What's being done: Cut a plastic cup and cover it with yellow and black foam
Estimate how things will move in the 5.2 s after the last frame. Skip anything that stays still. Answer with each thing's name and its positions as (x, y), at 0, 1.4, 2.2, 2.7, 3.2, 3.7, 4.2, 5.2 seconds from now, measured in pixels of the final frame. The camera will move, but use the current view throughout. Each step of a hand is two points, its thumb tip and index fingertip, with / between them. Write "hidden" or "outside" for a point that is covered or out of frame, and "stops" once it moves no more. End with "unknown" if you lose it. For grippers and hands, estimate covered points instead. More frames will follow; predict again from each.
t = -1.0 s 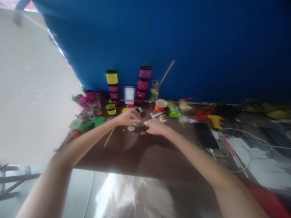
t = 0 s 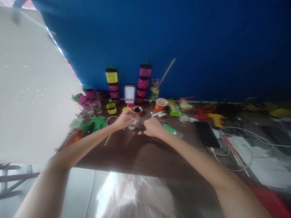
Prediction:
right hand: (138, 133)/(147, 128) (140, 129)/(147, 126) (140, 128)/(145, 126) (145, 128)/(149, 125) (142, 129)/(150, 125) (139, 130)/(149, 126) (142, 132)/(150, 128) (142, 132)/(152, 131)

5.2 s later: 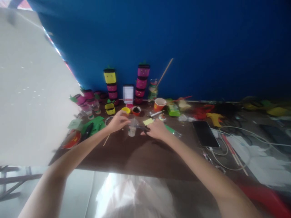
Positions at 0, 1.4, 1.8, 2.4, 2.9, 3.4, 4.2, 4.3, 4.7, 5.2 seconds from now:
black-handled scissors: (143, 128) (141, 128) (140, 128) (136, 128) (135, 127) (136, 128) (136, 130) (136, 130) (137, 127) (149, 128)
clear plastic cup: (130, 122) (127, 121) (123, 121) (123, 121) (123, 120) (123, 120) (118, 124) stops
clear plastic bottle top: (132, 131) (130, 128) (129, 128) (127, 129) (126, 128) (126, 129) (123, 135) (122, 135) (131, 129) (130, 129)
left hand: (130, 121)/(129, 122) (127, 120)/(126, 121) (125, 122)/(125, 123) (125, 125)/(124, 126) (123, 122)/(122, 124) (124, 123)/(123, 125) (121, 125)/(121, 127) (120, 125)/(121, 127) (121, 125)/(122, 126) (123, 127)/(124, 128)
right hand: (140, 132)/(150, 131) (140, 131)/(146, 129) (140, 131)/(145, 130) (142, 129)/(143, 127) (138, 130)/(143, 126) (137, 131)/(143, 126) (139, 131)/(143, 131) (139, 131)/(142, 131) (145, 125)/(144, 127) (152, 131)/(157, 127)

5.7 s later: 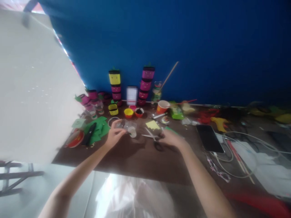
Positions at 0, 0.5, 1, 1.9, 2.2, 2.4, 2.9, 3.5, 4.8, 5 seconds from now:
clear plastic cup: (123, 125) (123, 126) (123, 125) (73, 139) (73, 142) (77, 144) (79, 146) (83, 148) (91, 142) (108, 130)
clear plastic bottle top: (132, 131) (133, 131) (136, 131) (112, 124) (101, 117) (101, 115) (99, 113) (98, 113) (91, 116) (91, 116)
left hand: (125, 131)/(126, 131) (126, 131)/(127, 131) (126, 128)/(127, 129) (66, 141)/(73, 138) (68, 146)/(75, 142) (73, 146)/(78, 141) (74, 148)/(78, 143) (80, 150)/(83, 148) (89, 143)/(82, 138) (106, 132)/(99, 125)

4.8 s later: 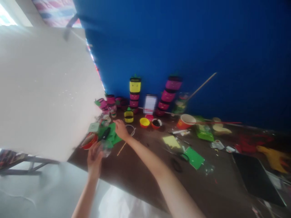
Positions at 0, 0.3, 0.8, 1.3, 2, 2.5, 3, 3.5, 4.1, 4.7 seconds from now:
black-handled scissors: (176, 157) (176, 157) (173, 156) (171, 154) (165, 152) (161, 152) stops
clear plastic cup: (104, 149) (121, 141) (149, 138) (149, 140) (149, 138) (151, 139) (152, 140) (152, 140) (152, 141) (150, 140)
left hand: (101, 151)/(96, 143) (120, 143)/(113, 133) (152, 144)/(142, 129) (150, 144)/(146, 133) (149, 141)/(145, 132) (151, 145)/(146, 135) (152, 145)/(146, 135) (152, 144)/(146, 137) (152, 145)/(146, 136) (147, 140)/(146, 135)
right hand: (117, 125)/(112, 122) (151, 136)/(146, 134) unknown

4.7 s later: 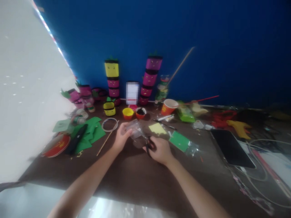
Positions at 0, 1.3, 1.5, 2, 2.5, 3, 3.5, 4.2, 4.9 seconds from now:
black-handled scissors: (147, 142) (156, 133) (156, 134) (156, 133) (155, 134) (159, 134) (148, 142) (146, 143) (145, 142)
left hand: (131, 129)/(130, 125) (137, 136)/(128, 118) (139, 142)/(129, 118) (136, 139)/(130, 118) (140, 138)/(132, 119) (135, 130)/(127, 120) (133, 128)/(128, 120) (138, 134)/(133, 127) (138, 133)/(131, 127)
right hand: (144, 146)/(152, 147) (152, 135)/(154, 139) (152, 135)/(154, 139) (151, 135)/(152, 138) (149, 135)/(149, 133) (154, 132)/(152, 133) (143, 143)/(145, 147) (142, 145)/(145, 151) (142, 143)/(146, 150)

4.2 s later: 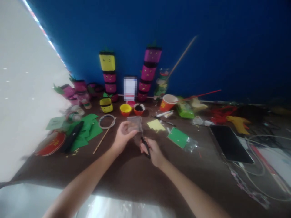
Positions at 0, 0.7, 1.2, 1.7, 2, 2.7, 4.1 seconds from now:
left hand: (136, 131)/(130, 123) (136, 130)/(129, 124) (130, 124)/(128, 121) (131, 126)/(127, 123) (134, 128)/(129, 126) stops
right hand: (140, 142)/(143, 148) (139, 141)/(144, 147) (138, 143)/(145, 148) (139, 142)/(146, 148) (140, 143)/(145, 145) (141, 142)/(150, 146) (143, 142)/(150, 147)

